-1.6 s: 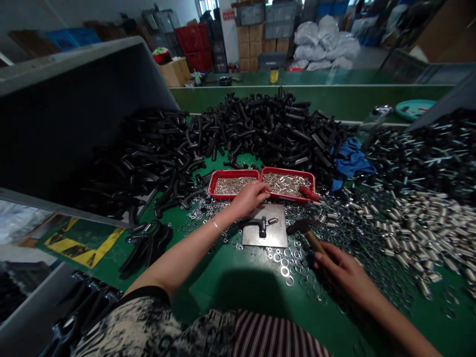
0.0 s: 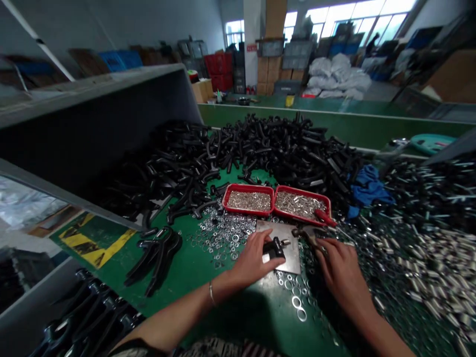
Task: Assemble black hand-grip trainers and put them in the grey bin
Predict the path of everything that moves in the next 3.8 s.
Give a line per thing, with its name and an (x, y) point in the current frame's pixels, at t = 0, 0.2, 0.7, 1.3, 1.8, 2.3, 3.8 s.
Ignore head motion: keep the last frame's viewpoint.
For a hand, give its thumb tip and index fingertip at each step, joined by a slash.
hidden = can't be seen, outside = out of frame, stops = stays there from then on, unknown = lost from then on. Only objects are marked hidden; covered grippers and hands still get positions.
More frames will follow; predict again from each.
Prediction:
wooden-handled hammer: (327, 266) (332, 273) (347, 298) stops
black grip handle with spring: (275, 249) (285, 264) (293, 256) (295, 253) (304, 279) (288, 285) (289, 271)
black hooked grip handle: hidden hidden (241, 169) (252, 190) (267, 263) (264, 267) (280, 271)
left hand: (282, 261)/(274, 229) (293, 290)/(286, 248) (247, 171)/(246, 168) (264, 179)/(257, 171) (272, 243)/(273, 245) (279, 242)/(276, 244) (285, 250)/(287, 246)
right hand: (314, 251)/(312, 240) (301, 251)/(295, 250) (308, 259)/(304, 252) (311, 240)/(304, 238) (309, 251)/(299, 257) (289, 252)/(293, 262) (288, 252)/(287, 262)

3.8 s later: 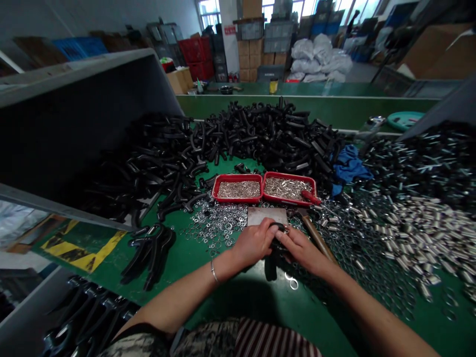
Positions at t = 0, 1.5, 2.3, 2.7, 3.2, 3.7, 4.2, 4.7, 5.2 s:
wooden-handled hammer: (326, 252) (326, 252) (326, 252) (326, 252) (322, 248) (321, 272) stops
black grip handle with spring: (280, 250) (263, 228) (271, 234) (270, 235) (272, 236) (267, 234) (259, 228) (258, 232) (258, 232)
black hooked grip handle: (271, 251) (267, 237) (264, 238) (265, 239) (266, 230) (273, 233) stops
small red-handled tool: (311, 198) (311, 198) (311, 198) (311, 198) (311, 198) (311, 198) (311, 192) (313, 214) (319, 215)
left hand: (274, 231)/(276, 228) (272, 191)/(275, 189) (269, 222)/(266, 224) (271, 225)/(268, 227) (273, 246)/(273, 230) (265, 226)/(265, 208) (265, 233)/(265, 220) (244, 200)/(246, 197) (232, 188)/(231, 188)
right hand: (276, 232)/(276, 242) (286, 198)/(283, 198) (282, 216)/(280, 218) (305, 227)/(312, 226) (311, 239)/(310, 232) (320, 241)/(317, 243) (312, 197)/(320, 200) (313, 217)/(315, 215) (249, 190)/(251, 191)

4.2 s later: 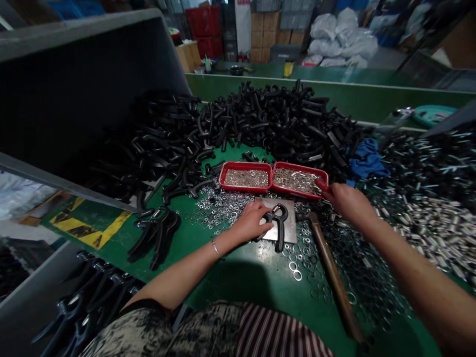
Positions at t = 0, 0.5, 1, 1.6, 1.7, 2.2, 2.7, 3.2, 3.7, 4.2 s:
black grip handle with spring: (266, 219) (265, 223) stops
small red-handled tool: (323, 186) (323, 208) (329, 210) stops
left hand: (272, 225)/(273, 211) (252, 190)/(254, 187) (240, 177)/(238, 177) (272, 208)/(269, 210) (274, 212)/(271, 213) (274, 215)/(271, 215) (274, 217)/(274, 216) (261, 200)/(263, 198) (250, 183)/(253, 183) (241, 178)/(241, 179)
right hand: (324, 192)/(332, 195) (324, 212)/(325, 210) (258, 180)/(259, 181) (257, 175)/(254, 176) (261, 177)/(259, 177) (284, 214)/(284, 217) (277, 216)/(277, 218) (278, 218)/(276, 220) (277, 218)/(274, 220) (320, 249)/(329, 254)

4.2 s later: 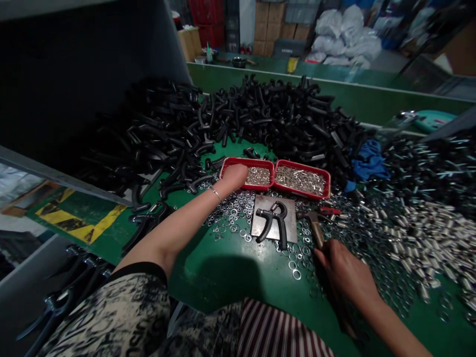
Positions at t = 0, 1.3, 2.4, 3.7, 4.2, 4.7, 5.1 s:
wooden-handled hammer: (328, 266) (327, 249) (324, 254) (317, 234) (355, 273) stops
black grip handle with spring: (266, 223) (266, 223) (266, 223) (266, 225) (219, 218) hidden hidden
black hooked grip handle: (283, 225) (283, 225) (283, 225) (281, 227) (228, 233) hidden hidden
left hand: (243, 175)/(242, 176) (267, 206)/(266, 203) (278, 201)/(276, 201) (279, 231)/(267, 219) (213, 229)/(207, 225) (167, 206)/(166, 197) (207, 181)/(209, 178)
right hand: (320, 250)/(329, 255) (316, 236)/(313, 231) (323, 237)/(315, 236) (311, 228)/(301, 206) unknown

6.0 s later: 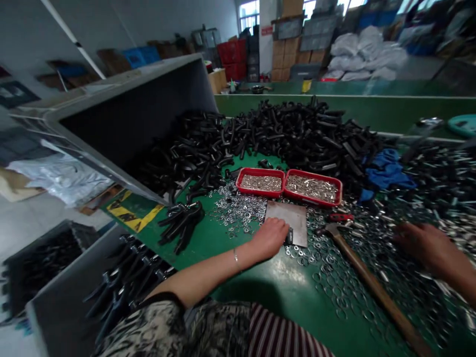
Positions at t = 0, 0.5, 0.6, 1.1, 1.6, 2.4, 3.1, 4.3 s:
short black grip handle: (289, 236) (235, 226) (238, 231) (254, 244) (249, 233) (281, 221) (283, 224) (281, 238)
small silver spring: hidden hidden (377, 218) (302, 225) (301, 222) (307, 224) (305, 225) (311, 240)
left hand: (283, 235)/(288, 231) (245, 226)/(245, 226) (241, 229)/(245, 228) (251, 237)/(258, 234) (256, 231)/(255, 234) (300, 223)/(297, 220) (303, 225)/(295, 221) (299, 234)/(295, 236)

